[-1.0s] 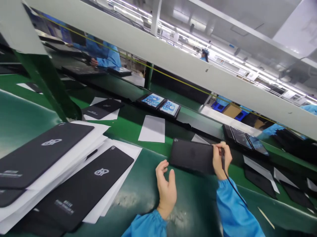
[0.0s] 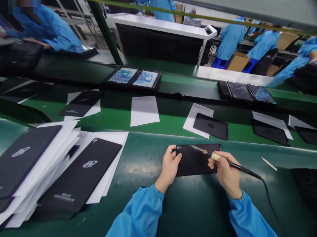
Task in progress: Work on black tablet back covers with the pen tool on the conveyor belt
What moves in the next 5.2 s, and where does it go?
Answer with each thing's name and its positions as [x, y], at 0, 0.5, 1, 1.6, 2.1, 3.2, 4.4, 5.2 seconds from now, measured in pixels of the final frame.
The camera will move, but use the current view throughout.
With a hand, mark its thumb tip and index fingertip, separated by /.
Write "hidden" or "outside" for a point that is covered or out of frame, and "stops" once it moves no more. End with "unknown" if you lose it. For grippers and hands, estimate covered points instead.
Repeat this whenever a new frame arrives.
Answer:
soldering iron pen tool: [226, 162] [210, 168] [213, 169] [209, 166] [212, 161] [211, 160] [210, 166] [205, 149]
right hand: [220, 159]/[215, 154] [204, 167]/[200, 164] [206, 169]/[202, 164] [203, 165]/[197, 162] [205, 160]/[201, 158] [203, 158]/[199, 157] [203, 163]/[199, 161] [201, 146]/[195, 143]

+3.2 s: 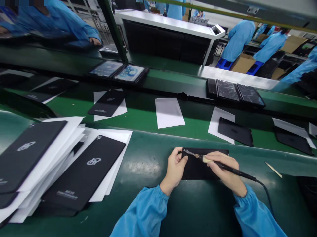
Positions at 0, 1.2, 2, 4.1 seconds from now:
soldering iron pen tool: [218, 165] [216, 170] [210, 152] hidden
black tablet back cover: [204, 164] [205, 163] [199, 164] [227, 131]
black tablet back cover: [106, 103] [106, 103] [106, 103] [139, 106]
left hand: [191, 156]/[186, 152] [190, 156]/[185, 152] [190, 155]/[186, 152] [145, 122]/[127, 112]
right hand: [209, 162]/[205, 161] [208, 166]/[205, 164] [206, 149]/[200, 146] unknown

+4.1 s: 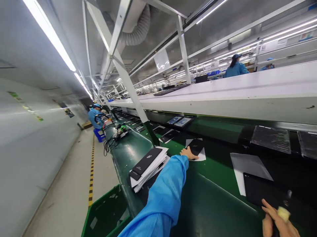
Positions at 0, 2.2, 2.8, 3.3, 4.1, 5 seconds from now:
black tablet back cover: [196, 147] outside outside outside outside outside
left hand: [199, 161]/[189, 149] [237, 225]/[231, 212] [239, 225]/[233, 215] stops

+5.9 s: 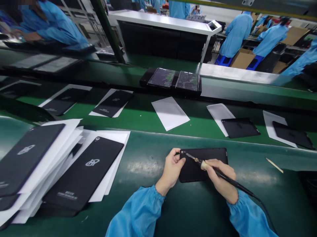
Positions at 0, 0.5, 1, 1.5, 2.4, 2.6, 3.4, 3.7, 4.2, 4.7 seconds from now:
soldering iron pen tool: [215, 171] [214, 173] [211, 154] [205, 112] [205, 143] [204, 142] [205, 140] [206, 139] [209, 142] [221, 148]
black tablet back cover: [203, 165] [203, 165] [199, 165] [190, 119] [211, 123] stops
black tablet back cover: [85, 172] [85, 172] [85, 172] [85, 172] [99, 164] [111, 161] [158, 136] [161, 103] [191, 149] [207, 161]
white protective sheet: [108, 173] [108, 173] [108, 173] [108, 173] [112, 172] [121, 170] [151, 127] [184, 110] stops
left hand: [189, 158]/[184, 154] [189, 158]/[184, 154] [189, 158]/[184, 154] [192, 159]/[189, 158] [107, 180]/[84, 162] [122, 175]/[104, 156] [167, 143]/[153, 128] [168, 104]/[160, 101] [182, 145]/[181, 138] [188, 150]/[187, 143]
right hand: [207, 167]/[204, 166] [207, 170]/[204, 168] [206, 152]/[200, 149] [198, 111]/[196, 106] [200, 140]/[197, 135] [200, 140]/[197, 136] [201, 138]/[198, 134] [202, 137]/[198, 133] [203, 141]/[200, 136] [215, 147]/[210, 146]

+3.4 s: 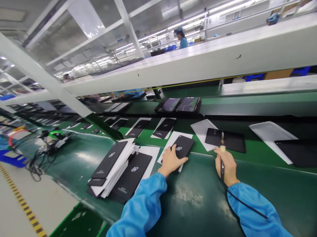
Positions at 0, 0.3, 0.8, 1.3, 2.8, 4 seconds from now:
soldering iron pen tool: [222, 158] [223, 156] [225, 159] [239, 167] [234, 199] [232, 186]
black tablet back cover: [179, 151] [181, 125] [205, 164] [220, 178] [220, 187] [219, 186]
white protective sheet: [171, 142] [189, 130] stops
left hand: [187, 158]/[176, 145] [186, 125]/[181, 123] [198, 160]/[198, 154] [201, 165]/[203, 159] [208, 179]/[203, 173] [208, 179]/[203, 174]
right hand: [219, 156]/[214, 151] [219, 155]/[214, 150] [219, 158]/[216, 153] [231, 165]/[226, 164] [226, 195]/[219, 190] [223, 185]/[217, 182]

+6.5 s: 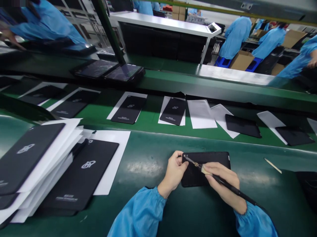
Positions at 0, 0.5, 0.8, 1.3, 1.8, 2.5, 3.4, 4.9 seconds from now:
soldering iron pen tool: [216, 177] [215, 174] [231, 162] [232, 118] [182, 120] [213, 120] [235, 163] [218, 165]
black tablet back cover: [205, 169] [204, 168] [200, 169] [201, 121] [185, 115] stops
black tablet back cover: [173, 111] [173, 111] [173, 111] [173, 111] [159, 113] [179, 115] [193, 160] [195, 158]
left hand: [192, 162]/[186, 158] [191, 163]/[185, 158] [191, 161]/[186, 157] [189, 158]/[185, 152] [188, 161]/[187, 155] [188, 157]/[185, 153] [187, 156]/[185, 150] [187, 156]/[184, 152]
right hand: [207, 175]/[203, 171] [207, 175]/[202, 172] [219, 160]/[214, 153] [226, 114]/[226, 113] [171, 117]/[177, 113] [207, 116]/[207, 114] [231, 161]/[227, 153] [212, 163]/[208, 160]

